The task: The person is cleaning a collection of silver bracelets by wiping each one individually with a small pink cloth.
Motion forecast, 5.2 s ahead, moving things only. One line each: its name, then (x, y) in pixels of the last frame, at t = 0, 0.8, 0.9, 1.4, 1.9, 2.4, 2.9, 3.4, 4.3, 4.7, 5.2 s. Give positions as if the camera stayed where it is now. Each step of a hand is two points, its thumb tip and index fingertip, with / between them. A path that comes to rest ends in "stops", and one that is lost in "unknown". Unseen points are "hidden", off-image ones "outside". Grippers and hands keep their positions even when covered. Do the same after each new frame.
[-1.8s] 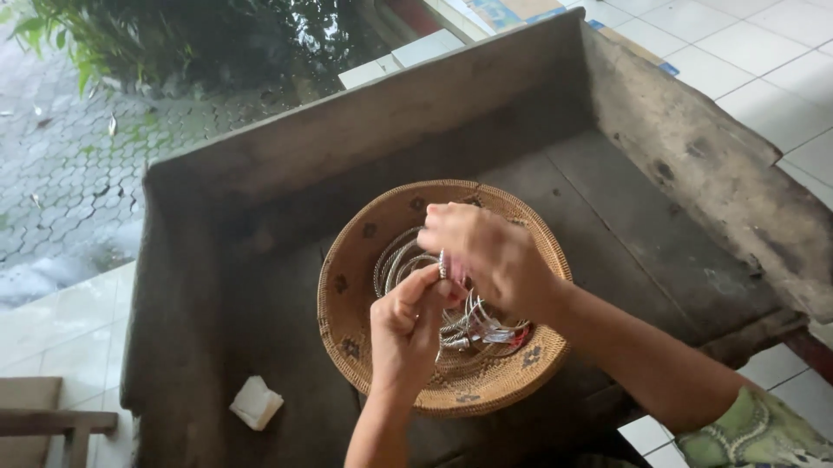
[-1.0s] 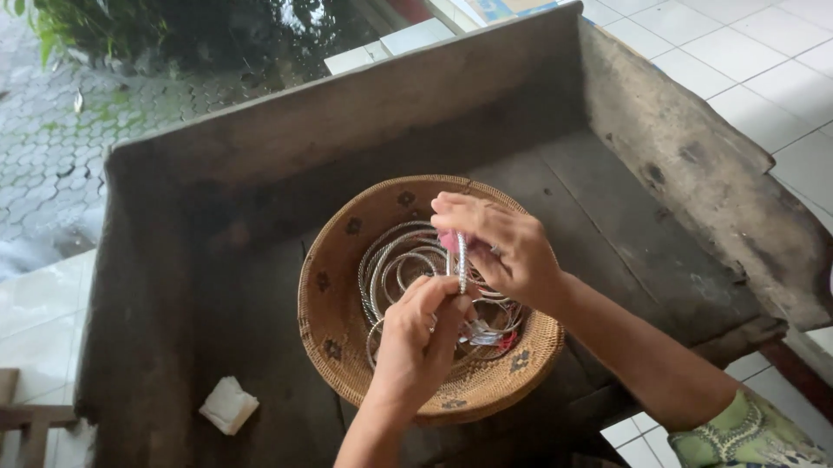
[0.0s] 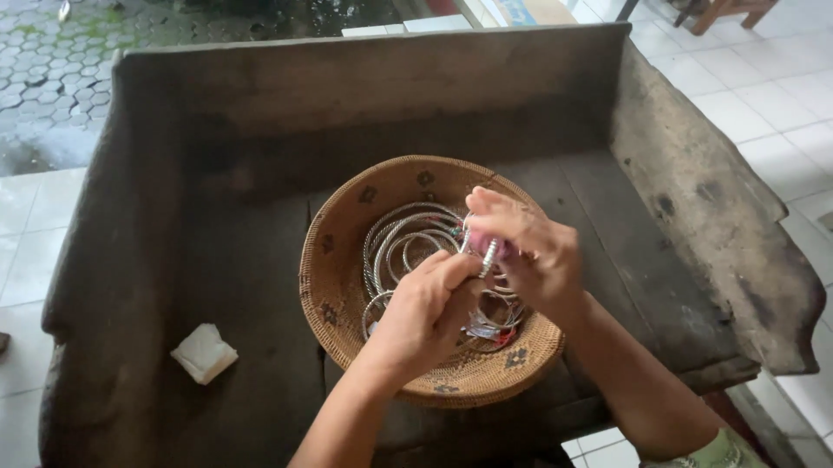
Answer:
small pink cloth: (487, 243) (502, 226) (500, 222) (496, 231) (484, 253) (488, 228) (488, 225) (500, 230) (494, 227) (502, 231) (494, 230)
left hand: (476, 285)/(476, 301) (494, 299)/(505, 298) (490, 287)/(497, 285) (484, 286)/(494, 293) (477, 288)/(485, 292) (482, 280)/(489, 289) (484, 293)/(492, 302) (480, 288)/(483, 305) (494, 291)/(494, 300) (501, 308)/(501, 315) (483, 278)/(494, 290)
right hand: (490, 244)/(473, 224) (490, 226)/(475, 212) (487, 219)/(478, 200) (505, 232)/(474, 210) (498, 243)/(465, 243) (500, 230)/(477, 203) (478, 226)/(465, 199) (492, 221)/(488, 199) (485, 223)/(467, 196) (481, 231)/(468, 204) (474, 259)/(480, 209)

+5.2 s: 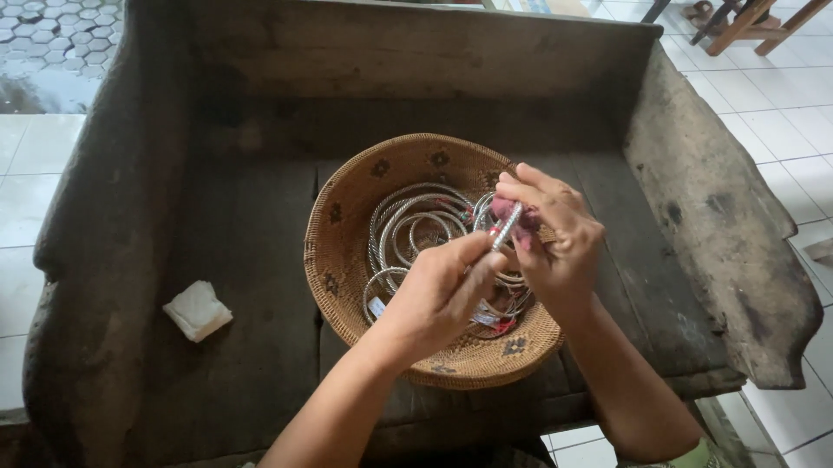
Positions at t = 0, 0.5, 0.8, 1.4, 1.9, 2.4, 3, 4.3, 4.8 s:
twisted silver bracelet: (504, 231) (508, 235) (510, 236) (531, 256) (510, 236) (504, 228) (505, 227) (514, 237) (496, 228)
left hand: (501, 266)/(509, 279) (504, 274)/(501, 288) (508, 279)/(498, 293) (529, 304)/(518, 309) (511, 280)/(512, 286) (496, 262)/(493, 281) (497, 265)/(501, 255) (500, 280)/(497, 288) (478, 248)/(497, 283)
right hand: (494, 246)/(502, 196) (500, 210)/(494, 189) (490, 211)/(481, 192) (497, 244)/(483, 237) (500, 213)/(488, 208) (497, 214)/(491, 187) (487, 206)/(476, 199) (483, 220)/(476, 201) (516, 218)/(506, 192)

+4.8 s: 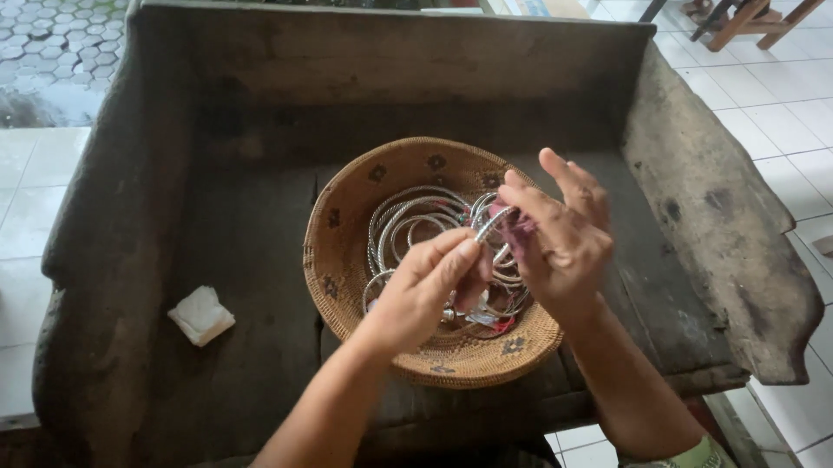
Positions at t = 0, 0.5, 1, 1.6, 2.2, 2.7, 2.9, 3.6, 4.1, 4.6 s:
twisted silver bracelet: (491, 227) (490, 224) (485, 225) (477, 214) (492, 223) (498, 221) (483, 224) (450, 202) (452, 221) (455, 222)
small pink cloth: (514, 227) (504, 218) (509, 219) (485, 231) (501, 217) (490, 216) (498, 226) (490, 225) (518, 200) (514, 208)
left hand: (474, 247)/(494, 281) (481, 253)/(487, 271) (473, 251)/(487, 258) (441, 234)/(469, 269) (473, 246)/(486, 274) (477, 254)/(485, 274) (465, 238)/(482, 272) (409, 201)/(429, 191) (425, 207)/(443, 202) (418, 203)/(447, 194)
right hand: (511, 217)/(501, 192) (497, 206)/(490, 187) (502, 213)/(484, 190) (449, 241)/(446, 242) (499, 206)/(492, 192) (469, 212)/(458, 206) (498, 213)/(487, 193) (468, 229)/(453, 221) (512, 194)/(467, 184) (496, 214)/(480, 211)

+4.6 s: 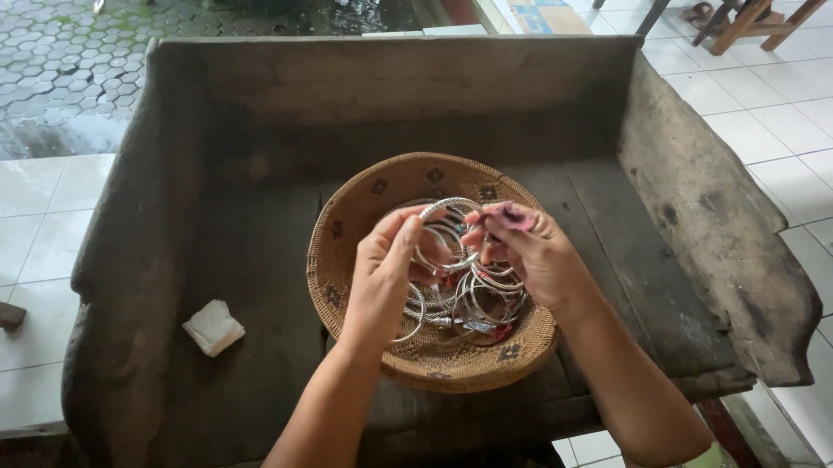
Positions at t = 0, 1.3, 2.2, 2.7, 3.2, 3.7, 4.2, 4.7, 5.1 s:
twisted silver bracelet: (450, 234) (479, 232) (484, 246) (492, 247) (499, 248) (486, 234) (478, 244) (484, 237) (481, 232)
small pink cloth: (508, 218) (523, 218) (521, 239) (493, 263) (537, 223) (510, 226) (513, 222) (525, 214) (507, 222)
left hand: (413, 217)/(441, 207) (472, 259)/(482, 267) (475, 260)/(476, 284) (474, 265)/(470, 274) (501, 285)/(486, 306) (481, 259)/(494, 286) (475, 265)/(481, 276) (483, 266)/(495, 279) (477, 265)/(495, 280)
right hand: (491, 224)/(475, 222) (509, 215)/(458, 190) (500, 226)/(476, 233) (474, 248)/(450, 233) (535, 214)/(470, 228) (509, 206)/(490, 223) (507, 217)/(456, 224) (516, 210)/(462, 201) (535, 200)/(465, 199)

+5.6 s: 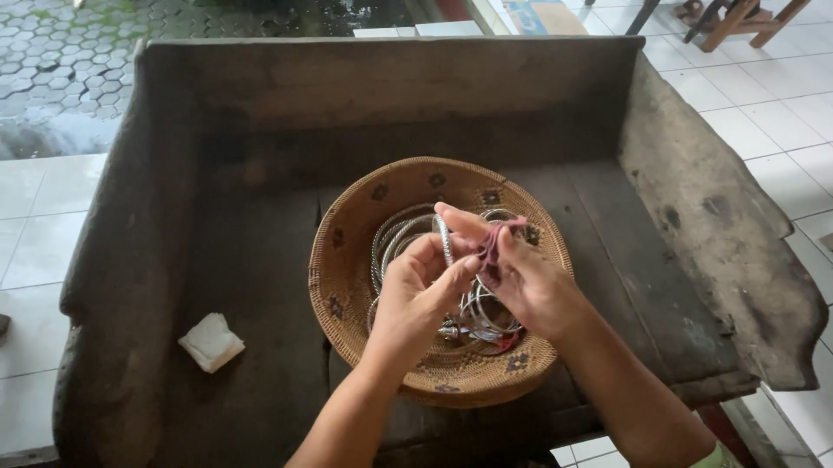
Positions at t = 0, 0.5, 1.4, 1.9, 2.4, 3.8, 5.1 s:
twisted silver bracelet: (444, 243) (425, 238) (472, 243) (465, 251) (486, 241) (466, 252) (485, 241)
small pink cloth: (496, 243) (491, 237) (507, 206) (469, 231) (488, 221) (494, 240) (509, 222)
left hand: (479, 264)/(474, 252) (460, 256)/(459, 258) (470, 258)/(488, 264) (470, 262)/(479, 279) (473, 262)/(491, 286) (454, 243)/(462, 218) (472, 259)/(489, 269)
right hand: (510, 229)/(447, 222) (469, 257)/(464, 227) (527, 208)/(519, 203) (476, 255)/(467, 234) (495, 225)/(484, 211) (496, 242)/(484, 243) (517, 217)/(506, 219)

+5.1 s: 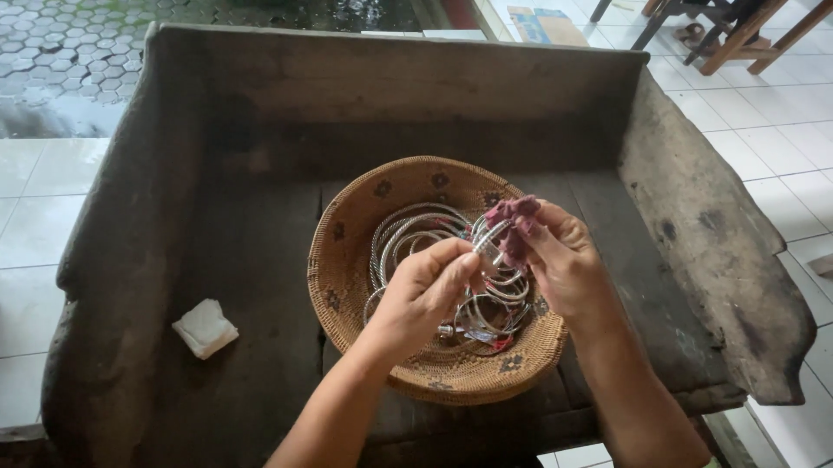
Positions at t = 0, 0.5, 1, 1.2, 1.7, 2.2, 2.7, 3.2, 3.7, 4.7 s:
twisted silver bracelet: (489, 242) (492, 243) (494, 243) (495, 244) (484, 244) (473, 245) (472, 248) (479, 228) (479, 246) (487, 247)
small pink cloth: (513, 225) (473, 235) (479, 242) (500, 226) (476, 229) (500, 237) (488, 251) (488, 220) (483, 230) (484, 230)
left hand: (475, 259)/(492, 269) (480, 265)/(478, 282) (479, 267)/(480, 277) (484, 268)/(488, 276) (486, 270)/(488, 282) (442, 234)/(468, 248) (468, 253)/(485, 270) (464, 248)/(485, 264) (480, 264)/(491, 276) (468, 252)/(488, 266)
right hand: (521, 220)/(510, 221) (500, 257)/(465, 226) (503, 257)/(469, 223) (524, 239)/(494, 202) (489, 259)/(461, 235) (515, 237)/(489, 217) (495, 251)/(475, 237) (496, 224)/(482, 217) (494, 240)/(484, 226) (490, 238)/(478, 214)

